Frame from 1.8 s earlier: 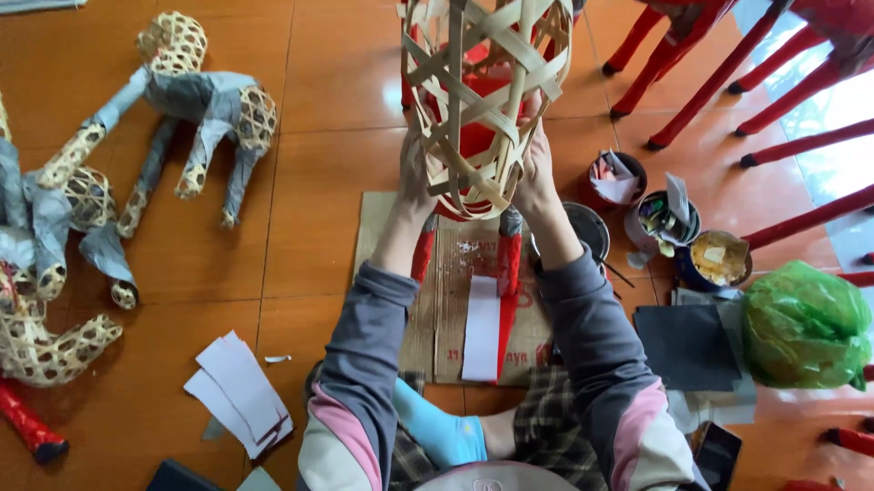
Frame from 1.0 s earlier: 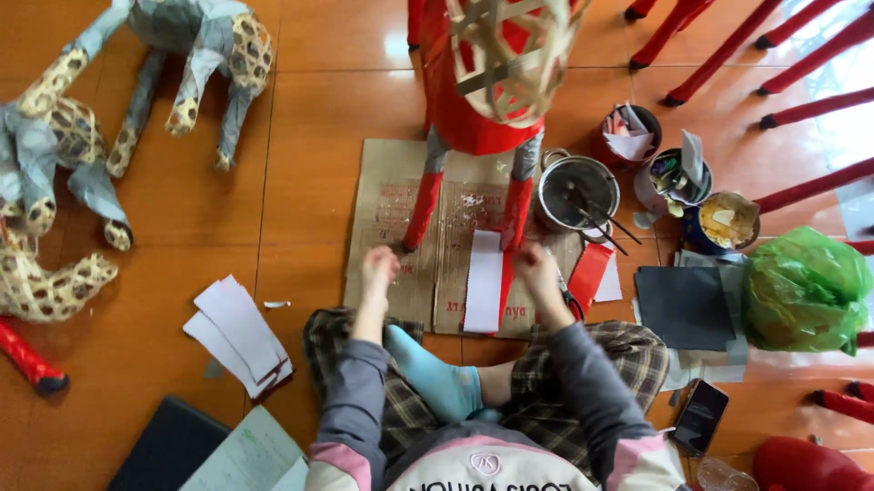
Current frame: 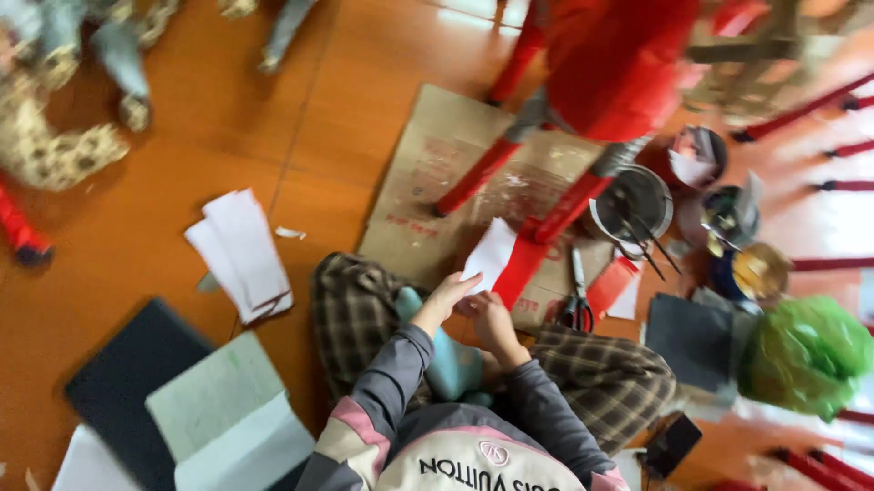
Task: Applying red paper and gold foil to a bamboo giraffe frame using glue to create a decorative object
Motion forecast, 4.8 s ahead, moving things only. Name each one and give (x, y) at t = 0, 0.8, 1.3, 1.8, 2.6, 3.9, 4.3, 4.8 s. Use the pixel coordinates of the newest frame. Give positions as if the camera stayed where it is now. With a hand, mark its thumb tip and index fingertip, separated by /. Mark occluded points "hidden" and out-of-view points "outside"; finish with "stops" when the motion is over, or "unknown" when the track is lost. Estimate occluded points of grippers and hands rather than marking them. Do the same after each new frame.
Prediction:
thin glue brush: (639, 245) (611, 215) (649, 288) (498, 232) (518, 325) (518, 233) (558, 262) (690, 257)
left hand: (484, 271)/(479, 279) (481, 283)/(474, 265) (484, 280)/(484, 269) (480, 280)/(477, 276) (477, 274)/(470, 276) (483, 275)/(469, 276) (488, 287)/(480, 281) (491, 278)/(498, 258)
right hand: (470, 305)/(471, 299) (618, 246)/(615, 238) (654, 292)/(654, 277) (517, 270)/(504, 250) (534, 363)/(527, 348) (530, 277)/(518, 249) (549, 285)/(555, 262) (633, 244)/(626, 259)

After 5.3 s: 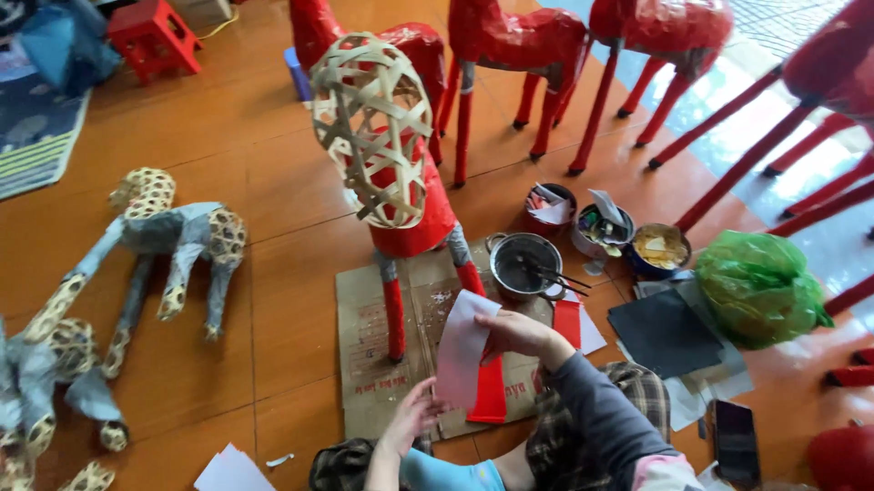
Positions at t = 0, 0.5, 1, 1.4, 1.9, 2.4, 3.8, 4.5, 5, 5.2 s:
red-papered bamboo giraffe frame: (403, 191) (403, 191) (403, 191) (403, 191) (410, 194) (384, 198) (394, 279) (396, 282) stops
red paper strip with white back: (463, 349) (432, 263) (434, 249) (438, 241) (400, 147) (384, 154) (446, 386) stops
left hand: (435, 401)/(438, 383) (384, 264)/(410, 269) (400, 239)/(429, 247) (404, 226)/(413, 242) (352, 144)/(382, 149) (309, 149)/(368, 135) (420, 412)/(416, 397) (433, 406)/(418, 385) (438, 384)/(436, 384) (470, 396)/(434, 379)
right hand: (474, 321)/(468, 329) (467, 262)/(436, 283) (476, 220)/(454, 228) (466, 211)/(461, 224) (453, 100)/(421, 119) (428, 127)/(381, 149) (480, 395)/(471, 357) (470, 403)/(465, 368) (476, 408)/(473, 385) (470, 408)/(465, 384)

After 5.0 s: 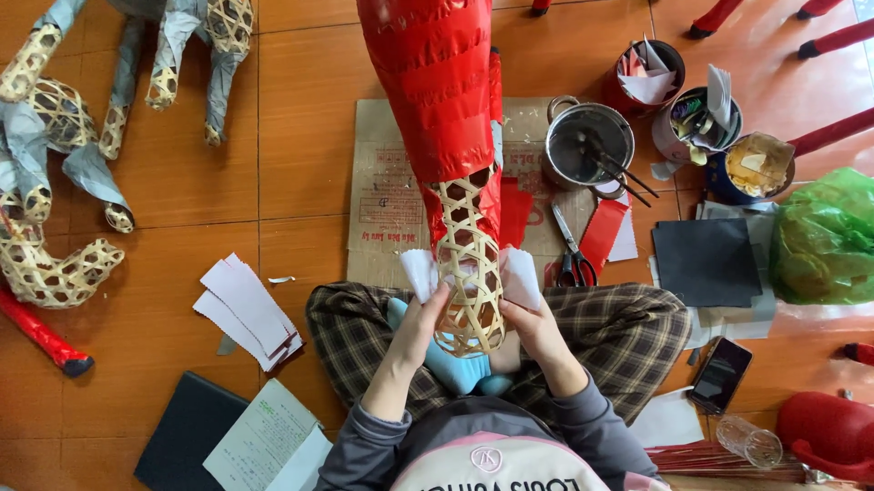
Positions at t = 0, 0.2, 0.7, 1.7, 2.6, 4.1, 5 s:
red-papered bamboo giraffe frame: (445, 136) (446, 137) (444, 141) (427, 137) (412, 133) outside (493, 41)
red paper strip with white back: (468, 276) (468, 275) (467, 270) (446, 269) (442, 260) hidden (527, 2)
left hand: (461, 274)/(457, 267) (496, 296)/(455, 259) (503, 283)/(462, 254) (463, 286)/(432, 240) (450, 281)/(429, 231) (350, 171)/(319, 124) (442, 179)/(428, 164)
right hand: (494, 302)/(496, 275) (488, 302)/(488, 274) (507, 274)/(490, 254) (478, 282)/(473, 241) (474, 259)/(471, 229) outside (592, 153)/(576, 79)

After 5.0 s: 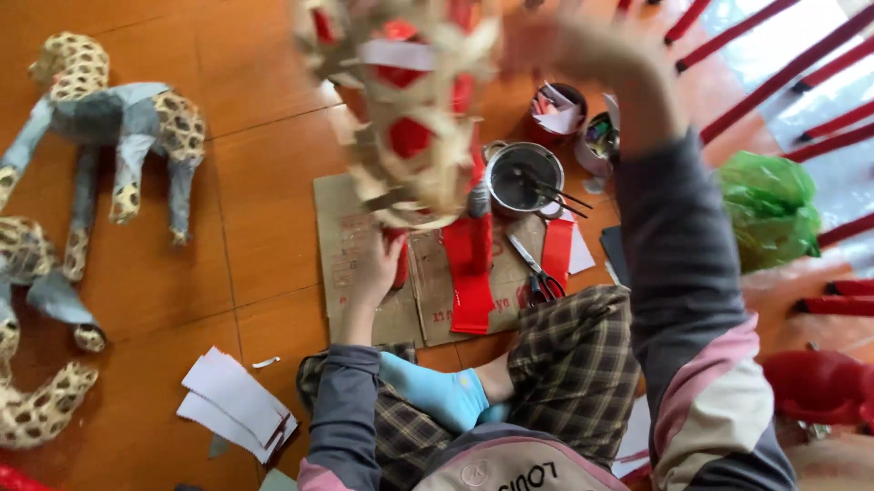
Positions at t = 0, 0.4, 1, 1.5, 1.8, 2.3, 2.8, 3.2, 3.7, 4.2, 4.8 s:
red-papered bamboo giraffe frame: (417, 116) (416, 138) (438, 167) (418, 156) (420, 124) (417, 124) (429, 148) (438, 154) (422, 156) stops
red paper strip with white back: (471, 280) (471, 280) (471, 280) (471, 280) (471, 280) (471, 280) (471, 280) (471, 280) (471, 280) (471, 280) (527, 286)
left hand: (400, 235)/(385, 225) (407, 232)/(385, 209) (386, 237)/(385, 218) (391, 251)/(386, 233) (414, 237)/(368, 188) (409, 215)/(383, 178) (404, 236)/(351, 185) (407, 262)/(387, 250) (396, 259)/(382, 255) (404, 283)/(363, 268) (477, 336)/(473, 310)
right hand: (505, 190)/(479, 138) (448, 240)/(452, 207) (484, 239)/(477, 230) (480, 223)/(472, 184) (544, 69)/outside outside (532, 56)/(521, 16) (474, 249)/(481, 221) (473, 240)/(474, 215) (508, 300)/(515, 294) (513, 299)/(513, 297)

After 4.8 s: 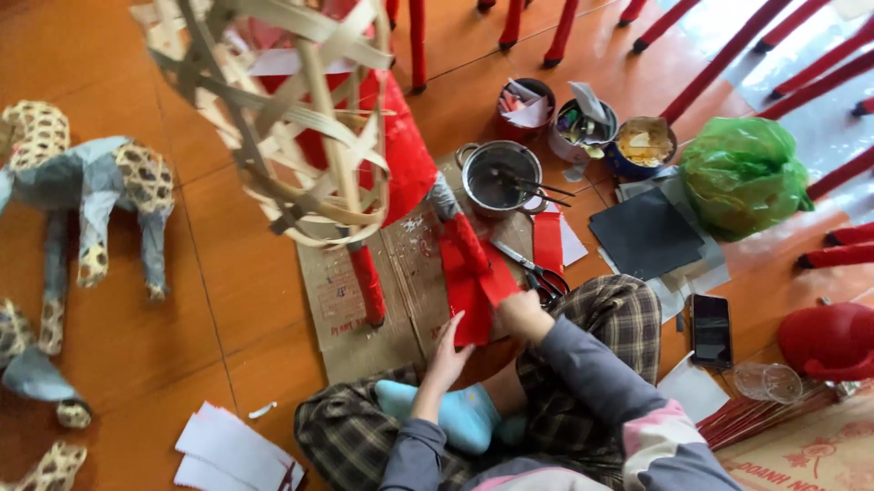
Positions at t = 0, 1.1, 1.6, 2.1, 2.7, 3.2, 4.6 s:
red paper strip with white back: (497, 277) (454, 303) (441, 303) (430, 310) (423, 305) (428, 304) (507, 222)
thin glue brush: (541, 194) (505, 218) (541, 222) (430, 294) (417, 287) (475, 344) (546, 180)
left hand: (470, 341)/(462, 316) (459, 321)/(438, 308) (448, 320)/(432, 312) (442, 325)/(431, 320) (445, 327)/(446, 325) (436, 318)/(434, 322) (466, 262)/(492, 272)
right hand: (497, 296)/(498, 294) (515, 240)/(516, 232) (551, 250)/(546, 245) (468, 311)/(450, 302) (454, 307)/(438, 295) (517, 369)/(504, 356) (500, 209)/(499, 224)

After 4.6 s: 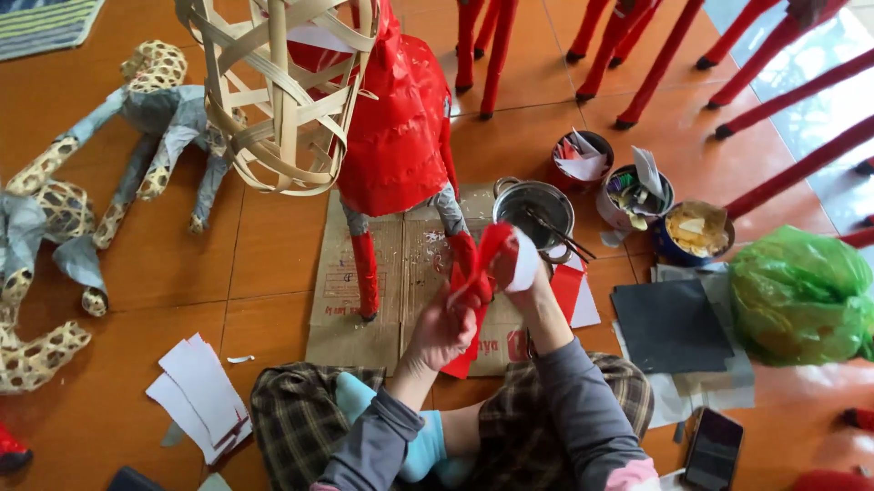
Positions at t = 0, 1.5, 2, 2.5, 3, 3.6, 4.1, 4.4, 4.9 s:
red paper strip with white back: (497, 259) (449, 229) (422, 226) (459, 236) (462, 207) (447, 214) (449, 214) (451, 213) (460, 217)
left hand: (448, 286)/(468, 304) (471, 234)/(445, 222) (434, 242)/(426, 228) (460, 258)/(461, 253) (469, 218)/(456, 215) (505, 217)/(500, 197) (589, 237)/(588, 211) (577, 235)/(571, 207) (476, 268)/(459, 243)
right hand: (497, 245)/(494, 260) (434, 238)/(453, 183) (436, 228)/(442, 190) (448, 241)/(465, 221) (466, 211)/(460, 216) (433, 209)/(458, 174) (426, 221)/(428, 204) (431, 210)/(433, 200) (435, 242)/(439, 199)

